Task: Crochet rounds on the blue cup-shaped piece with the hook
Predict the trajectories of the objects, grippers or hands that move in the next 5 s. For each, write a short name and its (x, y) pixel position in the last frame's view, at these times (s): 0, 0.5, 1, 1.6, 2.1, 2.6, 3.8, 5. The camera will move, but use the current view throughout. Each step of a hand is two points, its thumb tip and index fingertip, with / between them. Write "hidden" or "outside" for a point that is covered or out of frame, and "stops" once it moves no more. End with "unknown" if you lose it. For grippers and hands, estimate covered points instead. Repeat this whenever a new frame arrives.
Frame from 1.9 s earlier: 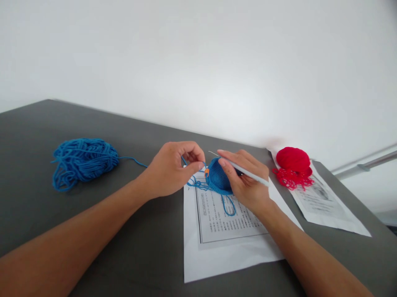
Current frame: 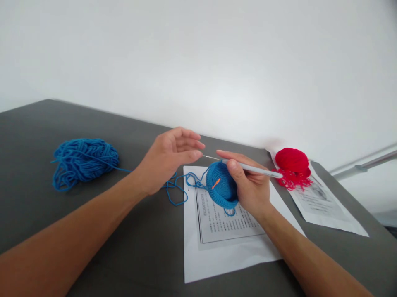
blue cup-shaped crochet piece: (222, 184) (223, 182) (220, 184) (217, 183) (212, 189) (210, 191) (208, 196) (214, 194)
grey-handled crochet hook: (244, 167) (244, 165) (241, 166) (243, 170) (238, 172) (231, 168) (236, 179) (242, 173)
left hand: (204, 153)/(201, 141) (210, 162)/(208, 144) (193, 146)/(199, 138) (187, 165)/(205, 173) (227, 172)/(223, 164) (223, 171)/(217, 154) (224, 177)/(212, 154) (229, 179)/(216, 153)
right hand: (227, 159)/(219, 154) (227, 158)/(219, 154) (224, 158)/(216, 155) (221, 163)/(215, 155) (219, 165)/(214, 156) (225, 162)/(214, 158) (221, 164)/(207, 162) (230, 156)/(215, 158)

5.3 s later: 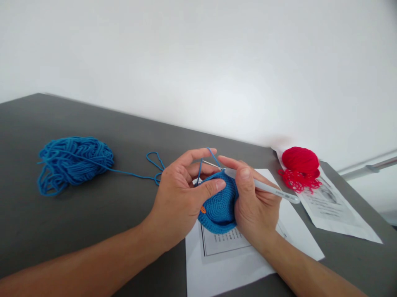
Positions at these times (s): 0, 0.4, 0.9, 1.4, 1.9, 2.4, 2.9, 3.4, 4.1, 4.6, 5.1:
blue cup-shaped crochet piece: (218, 205) (218, 204) (217, 205) (219, 212) (217, 211) (218, 216) (215, 215) (215, 211) (213, 197) (208, 200) (201, 192)
grey-handled crochet hook: (251, 181) (245, 176) (244, 171) (247, 169) (249, 171) (253, 169) (265, 167) (277, 176) (263, 200) (251, 184) (242, 192)
left hand: (235, 183)/(217, 154) (230, 179)/(214, 155) (230, 178)/(211, 154) (233, 184)/(213, 155) (230, 179)/(210, 155) (234, 185)/(215, 157) (227, 184)/(214, 160) (223, 179)/(210, 155) (217, 166)/(202, 147) (230, 174)/(214, 151) (226, 166)/(207, 143)
right hand: (239, 163)/(220, 159) (239, 159)/(216, 160) (229, 161)/(223, 159) (242, 158)/(232, 161) (235, 167)/(231, 165) (249, 159)/(239, 166) (259, 159)/(251, 168) (249, 172)/(249, 171) (227, 188)/(230, 170) (235, 176)/(230, 174) (229, 192)/(219, 170)

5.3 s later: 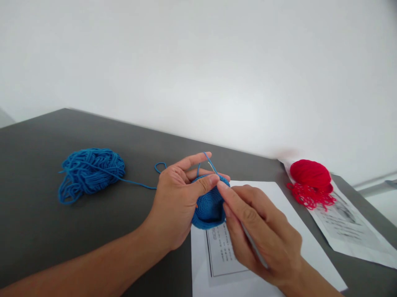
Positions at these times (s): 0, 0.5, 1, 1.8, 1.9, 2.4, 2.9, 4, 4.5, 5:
blue cup-shaped crochet piece: (210, 205) (208, 201) (209, 200) (207, 194) (205, 194) (203, 196) (204, 200) (208, 197) stops
grey-handled crochet hook: (238, 216) (238, 225) (242, 210) (244, 199) (247, 202) (257, 208) (275, 190) (236, 215) (240, 224) (243, 215)
left hand: (231, 173)/(212, 154) (224, 169)/(206, 147) (227, 168)/(212, 148) (224, 171)/(206, 143) (223, 171)/(205, 143) (219, 176)/(215, 148) (222, 178)/(219, 153) (231, 174)/(222, 152) (230, 176)/(215, 146) (230, 174)/(217, 143)
right hand: (231, 208)/(222, 186) (226, 208)/(219, 186) (232, 206)/(226, 183) (244, 205)/(228, 190) (246, 209)/(228, 193) (256, 211)/(234, 200) (270, 183)/(261, 179) (227, 212)/(222, 187) (226, 206)/(221, 178) (230, 211)/(225, 181)

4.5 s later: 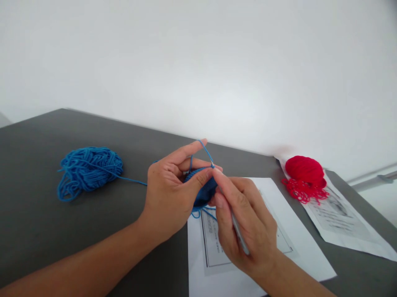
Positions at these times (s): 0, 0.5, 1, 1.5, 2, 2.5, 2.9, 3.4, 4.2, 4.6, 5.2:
blue cup-shaped crochet piece: (204, 189) (203, 189) (204, 189) (198, 196) (205, 190) (183, 194) (184, 186) (197, 199) (188, 205) (187, 208) (186, 213)
grey-handled crochet hook: (231, 214) (234, 205) (230, 204) (224, 205) (237, 202) (204, 236) (235, 217) (260, 194) (270, 199) (272, 200) (271, 191)
left hand: (223, 169)/(209, 142) (222, 167)/(211, 139) (214, 170)/(205, 133) (221, 167)/(213, 128) (218, 165)/(206, 127) (215, 161)/(217, 110) (208, 159)/(204, 117) (223, 175)/(215, 147) (211, 184)/(217, 162) (213, 189)/(220, 166) (217, 190)/(224, 177)
right hand: (219, 199)/(213, 171) (223, 203)/(217, 173) (222, 202)/(217, 172) (217, 203)/(215, 175) (228, 199)/(223, 170) unknown

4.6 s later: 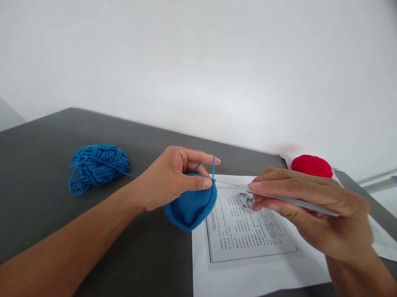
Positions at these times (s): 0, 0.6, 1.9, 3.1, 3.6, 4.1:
blue cup-shaped crochet piece: (191, 204) (191, 208) (210, 204) (208, 206) (208, 199) (210, 199)
grey-handled crochet hook: (278, 197) (276, 188) (253, 180) (269, 187) (267, 188) (250, 192)
left hand: (217, 186)/(224, 163) (222, 187)/(228, 174) (237, 182)/(219, 156) (225, 181)/(215, 159) (220, 176)/(209, 151) (222, 176)/(210, 149)
right hand: (261, 204)/(253, 184) (276, 185)/(261, 181) (258, 175)/(247, 169) (259, 186)/(252, 178) (254, 183)/(249, 175) (235, 188)/(231, 177)

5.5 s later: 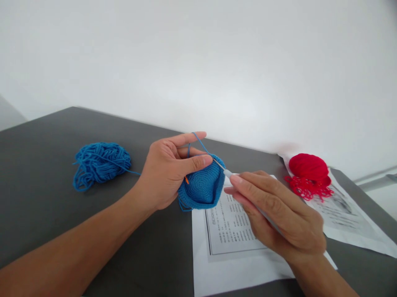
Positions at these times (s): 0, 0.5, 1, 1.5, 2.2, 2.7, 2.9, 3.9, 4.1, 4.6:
blue cup-shaped crochet piece: (203, 183) (198, 185) (200, 189) (208, 191) (203, 188) (197, 195) (196, 199) (191, 206) (191, 208) (200, 199)
grey-handled crochet hook: (248, 196) (252, 203) (247, 176) (240, 193) (243, 198) (265, 189) (268, 190) (277, 199) (278, 194) (239, 178)
left hand: (224, 159)/(208, 136) (216, 168)/(210, 141) (219, 172)/(217, 145) (222, 166)/(211, 143) (221, 165)/(219, 143) (218, 171)/(219, 154) (216, 176)/(220, 160) (217, 188)/(223, 176) (217, 190)/(223, 178) (219, 177)/(220, 164)
right hand: (236, 194)/(227, 176) (248, 199)/(228, 188) (258, 171)/(246, 173) (231, 185)/(222, 169) (229, 202)/(231, 177) (250, 190)/(244, 175) (251, 193)/(245, 178) (260, 203)/(253, 188) (267, 196)/(256, 185) (246, 170)/(234, 171)

